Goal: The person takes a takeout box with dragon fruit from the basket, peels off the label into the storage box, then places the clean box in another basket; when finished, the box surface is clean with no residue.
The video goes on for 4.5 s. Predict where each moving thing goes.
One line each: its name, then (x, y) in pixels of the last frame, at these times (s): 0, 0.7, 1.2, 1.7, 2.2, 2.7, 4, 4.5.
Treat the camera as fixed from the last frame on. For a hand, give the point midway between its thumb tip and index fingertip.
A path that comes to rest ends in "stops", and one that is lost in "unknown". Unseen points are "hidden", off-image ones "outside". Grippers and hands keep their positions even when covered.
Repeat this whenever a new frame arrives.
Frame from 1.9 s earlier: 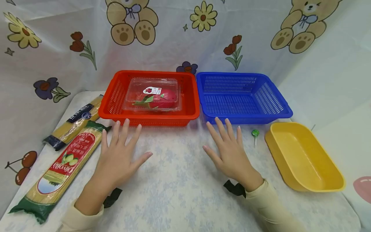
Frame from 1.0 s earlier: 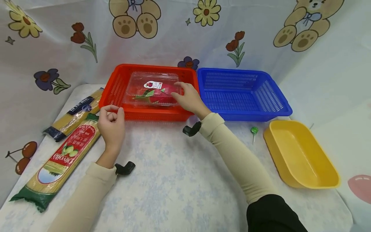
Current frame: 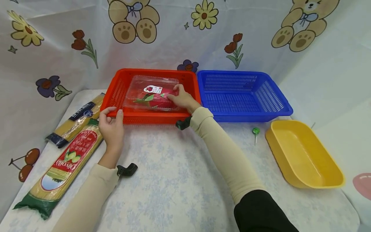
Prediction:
clear plastic box with dragon fruit: (152, 93) (151, 93) (164, 88) (173, 96) (182, 130) (187, 151) (191, 149) (191, 149)
white dragon fruit label: (152, 90) (152, 88) (166, 79) (176, 89) (182, 125) (187, 147) (189, 143) (189, 143)
left hand: (119, 108) (116, 106) (116, 106) (116, 107) (117, 106) (116, 107) (126, 123) (163, 151)
right hand: (173, 92) (175, 87) (194, 81) (209, 95) (219, 126) (219, 145) stops

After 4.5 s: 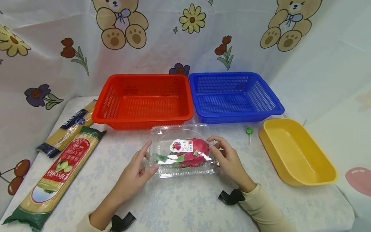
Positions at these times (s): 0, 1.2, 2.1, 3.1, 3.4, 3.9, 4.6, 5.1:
white dragon fruit label: (181, 146) (181, 146) (180, 147) (178, 147) (179, 149) (177, 145) (179, 140) (204, 139)
right hand: (211, 144) (193, 141) (187, 148) (186, 149) (183, 150) (183, 142) (187, 141) (212, 140)

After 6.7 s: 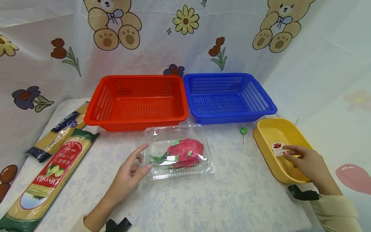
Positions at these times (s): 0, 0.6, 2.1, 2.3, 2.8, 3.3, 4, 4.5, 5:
clear plastic box with dragon fruit: (177, 151) (177, 151) (177, 152) (177, 152) (176, 152) (176, 154) (167, 153) (165, 151) (173, 126)
left hand: (151, 157) (151, 156) (151, 157) (151, 158) (151, 157) (151, 158) (137, 152) (136, 147) (140, 122)
right hand: (287, 152) (284, 155) (282, 109) (274, 110) stops

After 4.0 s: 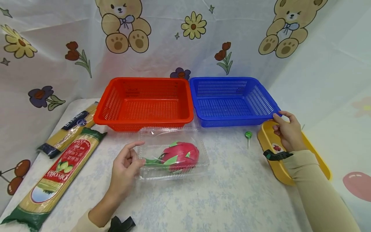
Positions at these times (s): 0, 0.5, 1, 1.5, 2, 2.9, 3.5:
clear plastic box with dragon fruit: (173, 153) (171, 151) (180, 126) (201, 105) (214, 101) (231, 96) (236, 100)
left hand: (144, 151) (143, 146) (148, 122) (169, 99) (188, 90) (215, 82) (222, 88)

